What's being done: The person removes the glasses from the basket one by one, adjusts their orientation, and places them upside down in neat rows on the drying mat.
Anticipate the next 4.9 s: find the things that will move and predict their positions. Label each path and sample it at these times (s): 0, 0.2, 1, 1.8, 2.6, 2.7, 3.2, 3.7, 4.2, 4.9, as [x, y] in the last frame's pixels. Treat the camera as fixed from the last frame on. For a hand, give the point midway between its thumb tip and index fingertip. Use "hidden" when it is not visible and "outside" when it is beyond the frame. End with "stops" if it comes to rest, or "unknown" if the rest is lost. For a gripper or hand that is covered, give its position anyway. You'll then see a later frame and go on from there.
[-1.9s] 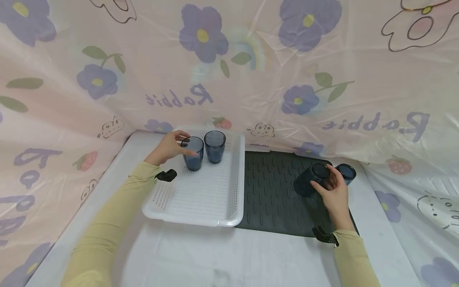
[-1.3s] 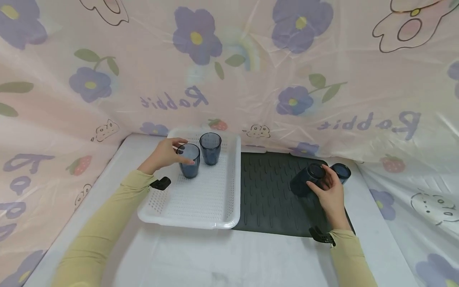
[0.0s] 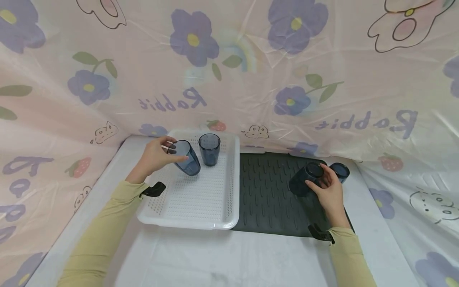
blue translucent glass: [186, 158] [187, 157] [198, 147] [218, 150] [234, 151] [235, 151] [240, 151] [245, 153] [252, 152] [254, 151]
left hand: [183, 149] [181, 148] [184, 137] [203, 140] [219, 141] [220, 141] [225, 141] [232, 143] [238, 142] [241, 142]
right hand: [318, 172] [318, 172] [318, 172] [317, 172] [317, 171] [317, 171] [318, 171] [318, 171] [320, 170] [330, 159]

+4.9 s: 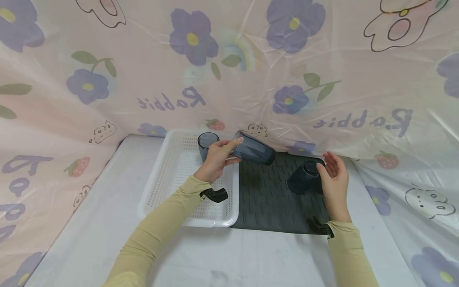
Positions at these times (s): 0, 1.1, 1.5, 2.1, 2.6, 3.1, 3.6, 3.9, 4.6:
blue translucent glass: [253, 149] [258, 149] [259, 150] [258, 150] [261, 151] [268, 153] [277, 157] [282, 159] [281, 163]
left hand: [240, 140] [243, 140] [244, 141] [244, 140] [243, 143] [230, 139] [203, 133] [196, 130] [193, 130]
right hand: [327, 157] [295, 149] [288, 150] [278, 150] [278, 152] [286, 153] [295, 155] [302, 155] [300, 157]

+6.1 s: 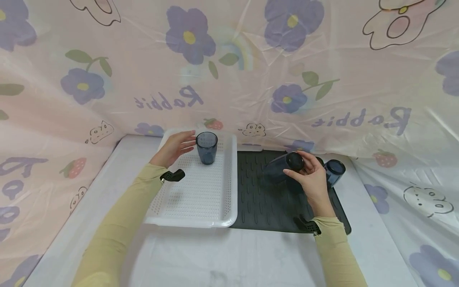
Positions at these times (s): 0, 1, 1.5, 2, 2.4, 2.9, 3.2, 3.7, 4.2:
blue translucent glass: [283, 168] [278, 171] [277, 172] stops
left hand: [195, 132] [201, 132] [204, 135] [206, 138] [207, 139] stops
right hand: [295, 161] [288, 164] [286, 166] [283, 167] stops

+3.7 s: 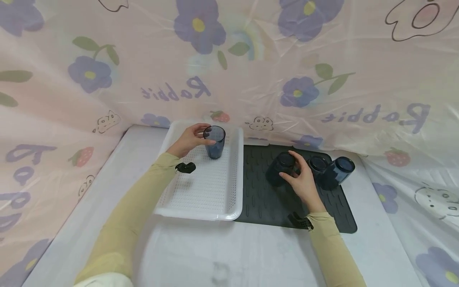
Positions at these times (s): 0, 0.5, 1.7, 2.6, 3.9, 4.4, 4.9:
blue translucent glass: [214, 142] [216, 143] [212, 153] [207, 157] [206, 154] [207, 140] [217, 133]
left hand: [213, 133] [215, 135] [212, 146] [206, 150] [205, 145] [201, 131] [206, 126]

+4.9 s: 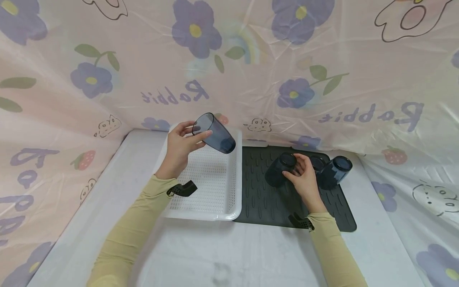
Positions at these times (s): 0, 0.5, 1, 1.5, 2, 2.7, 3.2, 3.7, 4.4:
blue translucent glass: [215, 134] [219, 133] [222, 134] [225, 135] [231, 138] [238, 139] [244, 141] [245, 142] [252, 146]
left hand: [204, 127] [205, 126] [207, 127] [210, 128] [214, 131] [222, 132] [228, 134] [229, 135] [233, 142]
right hand: [292, 164] [291, 162] [293, 161] [297, 158] [304, 149] [279, 145] [272, 145] [267, 146] [268, 147]

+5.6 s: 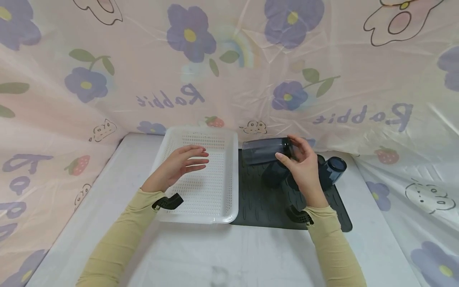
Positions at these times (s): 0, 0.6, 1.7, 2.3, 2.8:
blue translucent glass: [265, 151] [263, 158] [254, 166] stops
left hand: [205, 152] [197, 151] [189, 148] [191, 149] [193, 149]
right hand: [285, 144] [277, 150] [257, 163] stops

